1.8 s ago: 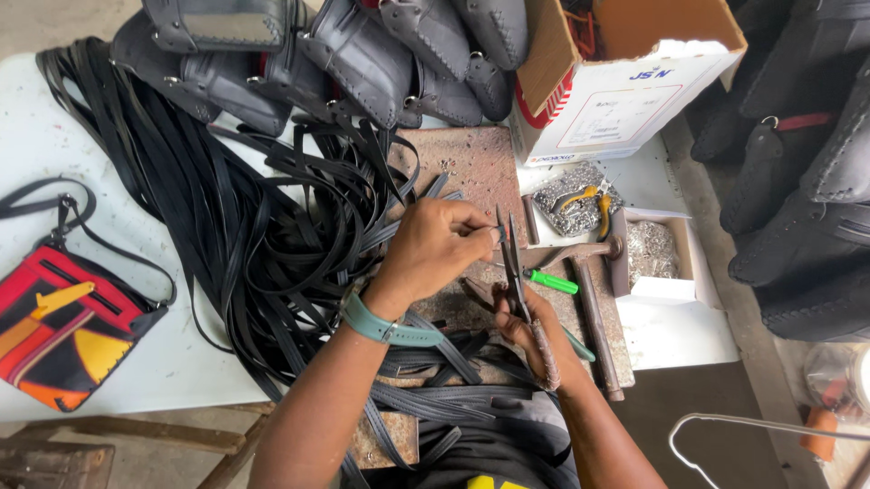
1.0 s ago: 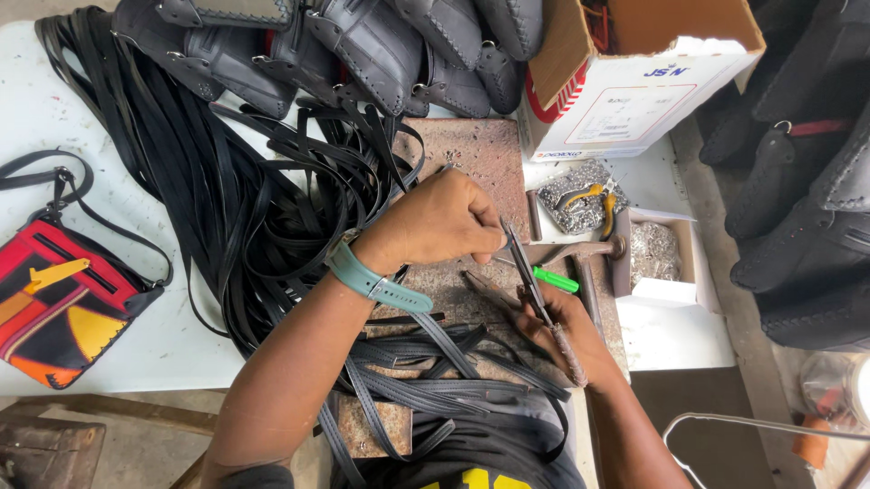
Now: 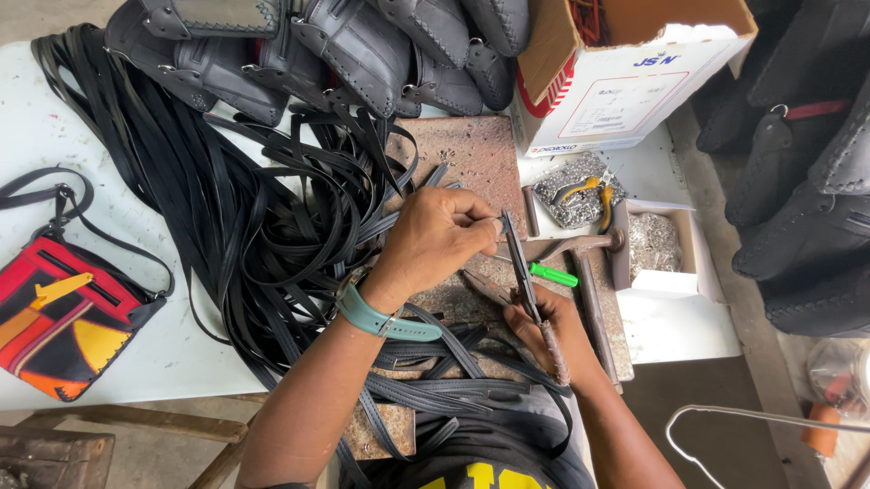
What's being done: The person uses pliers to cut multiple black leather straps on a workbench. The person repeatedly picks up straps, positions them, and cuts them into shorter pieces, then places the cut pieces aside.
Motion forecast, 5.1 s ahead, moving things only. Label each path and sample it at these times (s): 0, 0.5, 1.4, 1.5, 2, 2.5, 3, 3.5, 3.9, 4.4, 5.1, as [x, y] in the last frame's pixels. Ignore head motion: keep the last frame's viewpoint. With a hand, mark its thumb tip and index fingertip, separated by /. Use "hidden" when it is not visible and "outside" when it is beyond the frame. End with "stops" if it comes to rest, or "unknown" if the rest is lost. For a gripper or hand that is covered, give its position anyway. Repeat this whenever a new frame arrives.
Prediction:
large scissors with wrapped handles: [525, 285] [525, 286] [557, 289] [557, 289] [546, 288] [549, 292] [529, 281] [509, 277] [509, 279] [522, 289] [538, 293]
black leather strap: [499, 220] [501, 220] [367, 136] [377, 155] hidden hidden hidden hidden hidden hidden hidden
black leather strap: hidden hidden hidden hidden [426, 315] [414, 296] [507, 211] [500, 212] [498, 216] [499, 230] [497, 249]
left hand: [494, 225]/[494, 226] [497, 227]/[497, 229] [357, 126]/[359, 118] [379, 158]/[372, 132] [421, 329]/[417, 312] [419, 303]/[417, 301] [498, 215]/[500, 208] [497, 216]/[500, 217] [496, 219]/[496, 220] [495, 234]/[495, 229] [491, 245]/[486, 252]
right hand: [507, 314]/[522, 322] [509, 322]/[524, 326] [527, 301]/[529, 325] [527, 302]/[528, 324] [516, 302]/[520, 325] [518, 304]/[521, 329] [504, 297]/[508, 312] [480, 295]/[486, 300] [484, 297]/[491, 315] [496, 313]/[503, 306] [527, 323]/[543, 321]

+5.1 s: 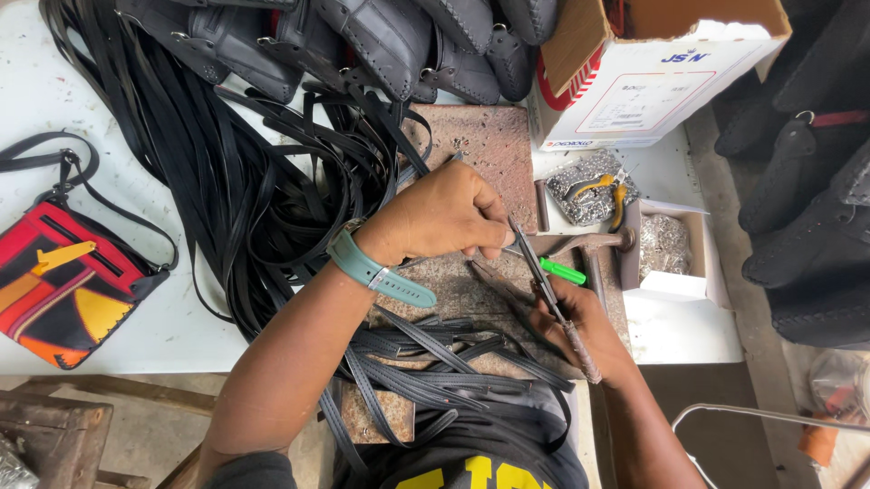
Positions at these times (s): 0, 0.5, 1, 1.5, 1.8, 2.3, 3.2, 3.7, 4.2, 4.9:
large scissors with wrapped handles: [544, 288] [561, 290] [555, 289] [560, 287] [561, 285] [520, 268] [524, 282] [532, 286] [548, 290] [549, 292]
black leather strap: [508, 240] [510, 228] [423, 151] hidden hidden hidden hidden hidden hidden hidden
black leather strap: hidden hidden hidden [480, 301] [541, 177] [501, 208] [510, 215] [516, 223] [517, 228] [375, 153]
left hand: [503, 236]/[497, 243] [500, 224]/[517, 220] [422, 155]/[419, 127] [453, 297]/[438, 296] [552, 196]/[548, 180] [500, 220]/[505, 199] [504, 220]/[501, 205] [510, 223]/[503, 185] [508, 226]/[517, 171] [373, 139]/[384, 122]
right hand: [531, 317]/[547, 316] [536, 312]/[534, 317] [527, 311]/[518, 321] [527, 305]/[529, 327] [529, 299]/[533, 324] [491, 287]/[492, 297] [498, 303]/[507, 309] [503, 309]/[513, 317] [531, 314]/[538, 315] [528, 310]/[523, 322]

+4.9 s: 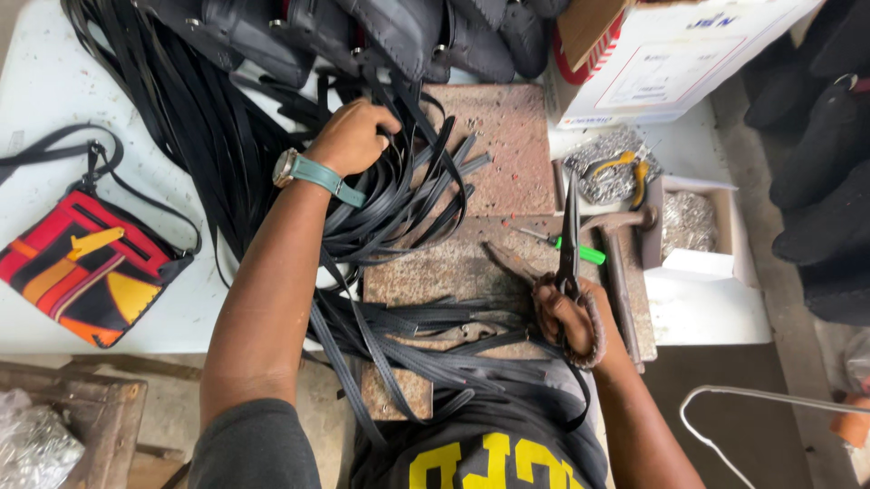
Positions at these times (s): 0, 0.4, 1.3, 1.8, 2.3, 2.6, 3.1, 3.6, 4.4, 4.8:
large scissors with wrapped handles: [567, 272] [571, 271] [581, 267] [617, 255] [606, 221] stops
green-handled pliers: [517, 265] [517, 265] [517, 265] [517, 265] [558, 292] [539, 297] [545, 322] [735, 390] [747, 277] [754, 282]
bare metal pincers: [469, 330] [469, 330] [469, 330] [501, 330] [514, 248] [539, 198] [516, 189] [697, 391] [696, 324] [702, 305]
bunch of black leather straps: [421, 316] [441, 309] [462, 262] [483, 243] stops
left hand: [386, 122]/[397, 105] [433, 311]/[431, 288] [478, 225]/[474, 213] [477, 329]/[490, 313] [501, 261]/[501, 234] [532, 208]/[532, 178] [501, 189]/[506, 157] [670, 378]/[689, 379] [689, 327]/[687, 325] [702, 291]/[703, 285]
right hand: [546, 291]/[541, 304] [545, 287]/[551, 309] [540, 285]/[548, 304] [596, 276]/[616, 269] [544, 312]/[546, 264] [543, 299]/[547, 252] [555, 363]/[537, 290] [703, 411]/[728, 364] [714, 270]/[740, 258] [724, 289]/[741, 275]

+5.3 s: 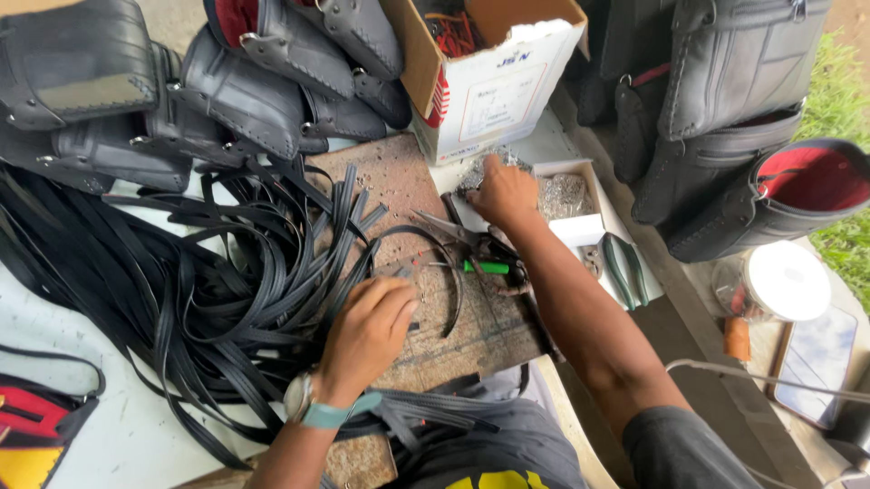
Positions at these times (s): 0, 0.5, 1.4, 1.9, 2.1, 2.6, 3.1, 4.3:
large scissors with wrapped handles: [476, 242] [503, 241] [487, 251] [482, 248] [498, 247] [564, 266] [536, 283] [422, 299]
yellow-handled cutters: [555, 213] [628, 256] [609, 254] stops
bunch of black leather straps: [373, 300] [373, 300] [373, 300] [388, 283] [389, 283] [367, 300] hidden hidden
black leather strap: hidden hidden hidden hidden hidden hidden [379, 288] [365, 257]
left hand: [411, 303]/[411, 290] [511, 266]/[510, 242] [552, 190]/[550, 175] [403, 296]/[393, 286] [399, 304]/[394, 276] [361, 297]/[358, 286] [375, 295]/[378, 286] [367, 261]/[339, 232]
right hand: [470, 189]/[491, 168] [614, 297]/[615, 266] [589, 278]/[599, 260] [511, 253]/[503, 231] [521, 268]/[520, 241] [533, 280]/[540, 292] [512, 294]/[520, 318] [411, 329]/[419, 323]

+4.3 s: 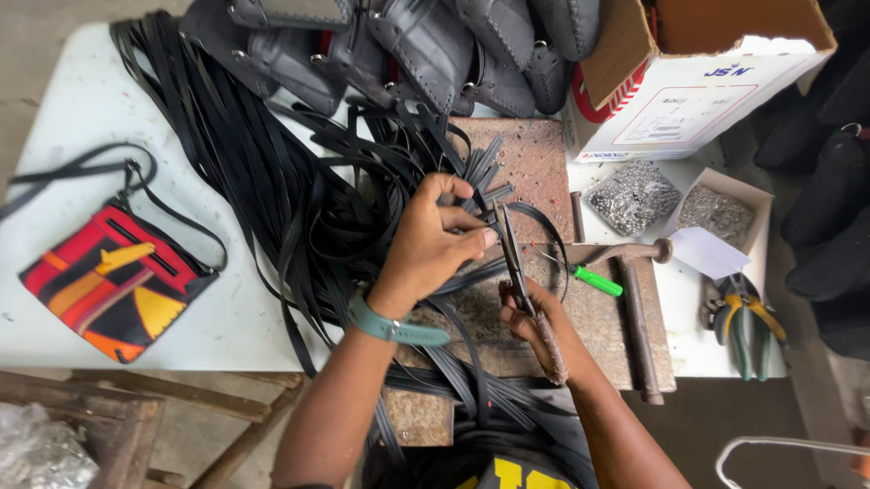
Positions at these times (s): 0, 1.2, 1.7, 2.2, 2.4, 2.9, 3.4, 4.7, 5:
large scissors with wrapped handles: [519, 288] [548, 300] [583, 306] [573, 309] [574, 310] [540, 295] [523, 284] [556, 295] [559, 291]
black leather strap: [489, 228] [503, 256] [408, 180] hidden hidden hidden hidden hidden hidden
black leather strap: hidden hidden hidden [491, 266] [485, 274] [499, 229] [507, 233] [511, 252] hidden
black leather strap: hidden hidden hidden hidden [482, 290] [502, 251] [507, 269] [498, 278] [507, 235]
left hand: [492, 233]/[471, 196] [493, 251]/[488, 197] [408, 172]/[406, 163] [489, 267]/[487, 258] [478, 280]/[476, 272] [491, 236]/[490, 234] [498, 242]/[505, 227] [501, 249]/[503, 240] [499, 233]/[509, 223]
right hand: [500, 313]/[507, 310] [535, 328]/[541, 326] [562, 323]/[563, 342] [552, 328]/[550, 344] [553, 328]/[549, 343] [516, 309]/[517, 316] [494, 303]/[493, 281] [541, 320]/[556, 321] [537, 311]/[533, 322]

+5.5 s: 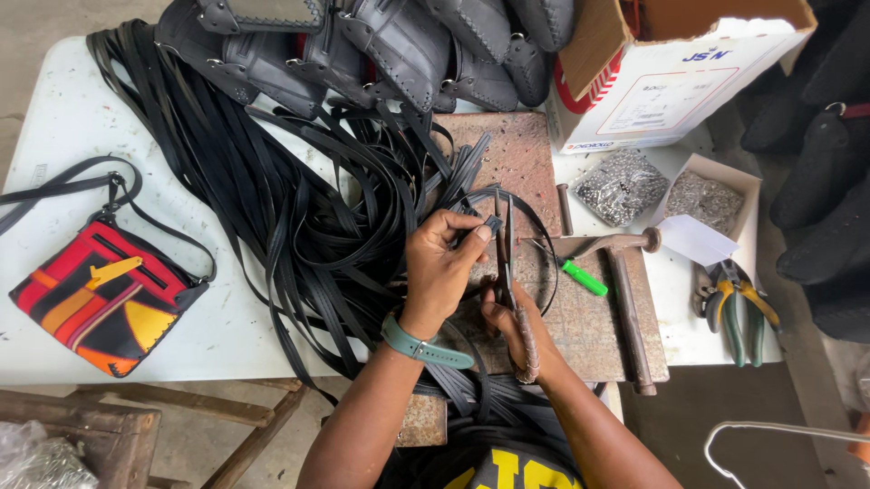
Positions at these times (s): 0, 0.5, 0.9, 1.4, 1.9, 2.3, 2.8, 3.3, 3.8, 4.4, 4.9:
large scissors with wrapped handles: [507, 284] [509, 283] [546, 287] [551, 288] [624, 291] [613, 290] [576, 286] [509, 287] [524, 291] [551, 293] [635, 272]
black leather strap: [491, 225] [493, 227] [499, 243] [499, 243] [409, 166] hidden hidden hidden hidden hidden hidden
black leather strap: hidden hidden hidden hidden [477, 288] [477, 288] [484, 246] [486, 233] [490, 244] [499, 255] [491, 265]
left hand: [487, 229]/[483, 226] [491, 233]/[487, 230] [491, 242]/[479, 222] [492, 238]/[481, 219] [417, 160]/[418, 153] [466, 255]/[462, 232] [484, 258]/[487, 252] [487, 237]/[488, 237] [492, 251]/[490, 249] [495, 254]/[494, 258] [484, 258]/[490, 252]
right hand: [487, 307]/[487, 304] [486, 305]/[490, 311] [540, 323]/[546, 311] [539, 313]/[546, 313] [600, 309]/[593, 314] [586, 306]/[589, 323] [543, 300]/[547, 316] [482, 306]/[488, 305] [508, 323]/[511, 315] [544, 326]/[547, 316] [612, 299]/[631, 301]

